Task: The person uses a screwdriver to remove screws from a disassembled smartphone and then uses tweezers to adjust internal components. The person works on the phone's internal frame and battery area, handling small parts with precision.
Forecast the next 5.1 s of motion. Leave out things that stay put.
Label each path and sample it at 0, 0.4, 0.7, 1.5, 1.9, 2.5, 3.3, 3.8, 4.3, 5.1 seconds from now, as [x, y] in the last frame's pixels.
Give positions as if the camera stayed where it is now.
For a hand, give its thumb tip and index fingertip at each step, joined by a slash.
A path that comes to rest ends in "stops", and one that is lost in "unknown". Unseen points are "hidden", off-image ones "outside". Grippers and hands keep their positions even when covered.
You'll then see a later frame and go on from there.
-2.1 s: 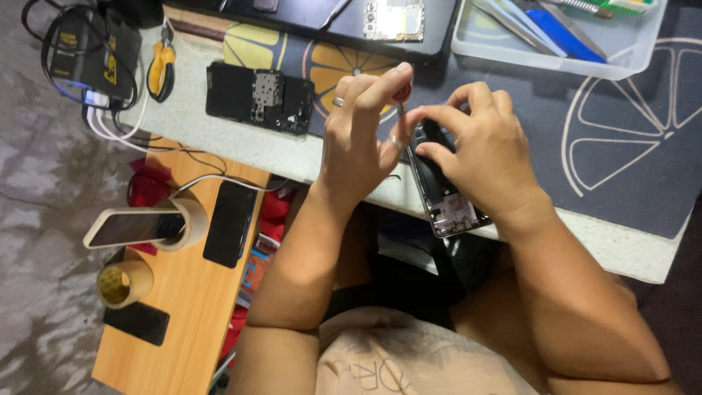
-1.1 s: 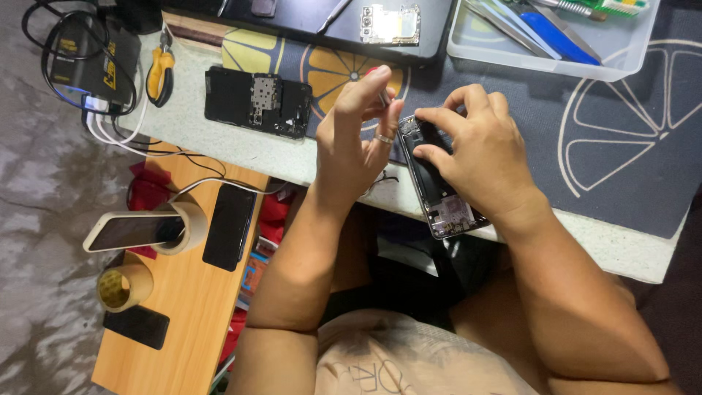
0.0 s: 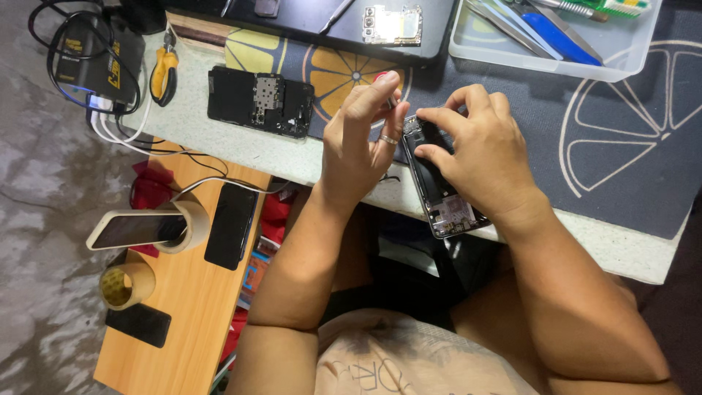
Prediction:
red-capped precision screwdriver: [391, 101] [398, 106] [400, 105] [365, 94] [339, 105] [339, 102] [353, 102] [349, 101] [362, 116] [368, 110]
opened smartphone with battery: [438, 180] [439, 180] [439, 180] [435, 181] [437, 194] [447, 210] [447, 179] [447, 179] [445, 161] [454, 154]
left hand: [406, 105]/[388, 73] [409, 110]/[397, 84] [414, 111]/[400, 81] [377, 104]/[331, 69] [342, 101]/[285, 73] [342, 100]/[285, 75] [354, 106]/[305, 66] [350, 106]/[303, 75] [361, 121]/[355, 114] [384, 134]/[378, 128]
right hand: [417, 154]/[421, 117] [416, 154]/[420, 117] [416, 154]/[418, 119] [415, 155]/[420, 116] [407, 133]/[413, 131] [410, 121]/[419, 116] [403, 118]/[407, 119] [420, 108]/[420, 105] [428, 179]/[454, 100] [448, 183]/[452, 123]

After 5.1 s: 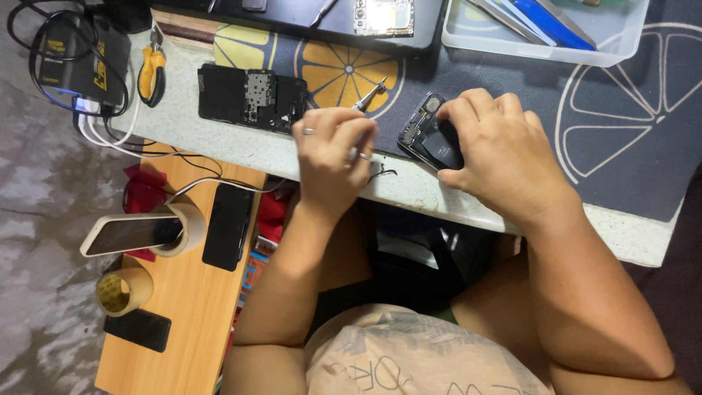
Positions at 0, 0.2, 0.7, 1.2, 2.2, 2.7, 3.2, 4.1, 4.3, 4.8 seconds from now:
metal pry tool: [325, 9] [325, 9] [325, 9] [325, 9] [325, 9] [325, 9] [325, 9] hidden hidden [353, 80]
left hand: [375, 130]/[369, 124] [404, 142]/[395, 132] [411, 148]/[398, 134] [400, 139]/[397, 133] [334, 78]/[340, 61] [390, 144]/[400, 135] [389, 154]/[399, 147] unknown
right hand: [442, 178]/[444, 117] [442, 179]/[447, 101] [442, 178]/[443, 99] [442, 177]/[440, 105] [435, 174]/[439, 103] [434, 178]/[441, 105] [435, 181]/[441, 106] [439, 179]/[446, 102] stops

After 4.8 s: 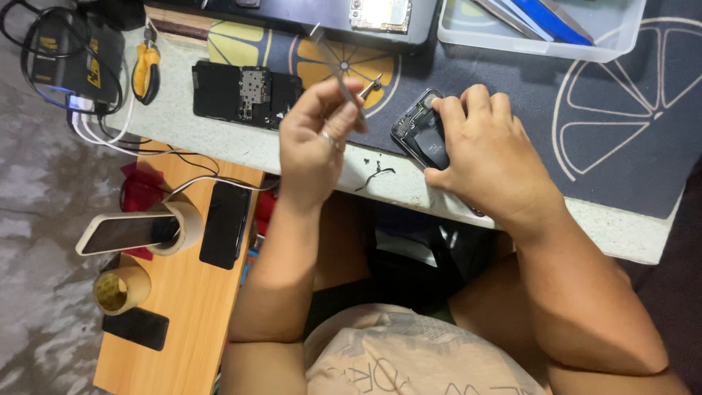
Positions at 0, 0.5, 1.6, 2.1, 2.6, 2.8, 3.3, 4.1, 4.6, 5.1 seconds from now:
metal pry tool: [339, 75] [375, 179] [375, 183] [378, 178] [383, 183] [385, 182] [393, 180] [398, 181] [401, 184] [387, 184]
left hand: [357, 107]/[362, 89] [388, 177]/[389, 164] [391, 170]/[390, 165] [389, 171]/[392, 162] [396, 176]/[396, 164] [396, 178]/[399, 162] [404, 172]/[401, 169] [408, 165]/[403, 168] [411, 169]/[407, 173] [398, 173]/[400, 161]

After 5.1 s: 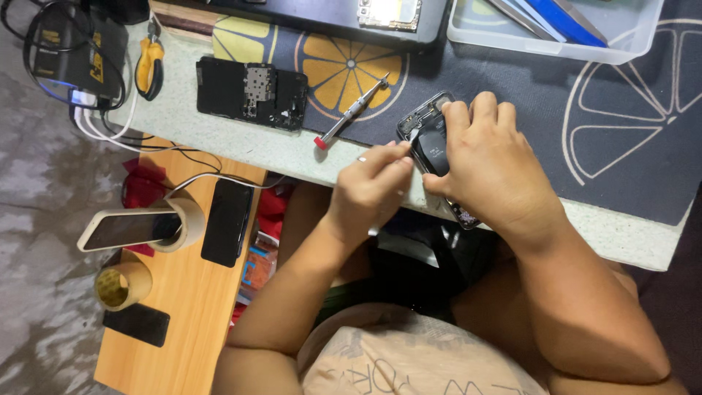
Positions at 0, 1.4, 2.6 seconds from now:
opened smartphone with battery: [440, 157] [486, 135] [473, 117]
metal pry tool: [395, 182] [377, 166] [378, 137]
left hand: [405, 172]/[407, 159] [397, 146]/[393, 142] [418, 109]/[414, 100]
right hand: [429, 180]/[453, 108] [476, 138]/[463, 101] [480, 128]/[484, 89]

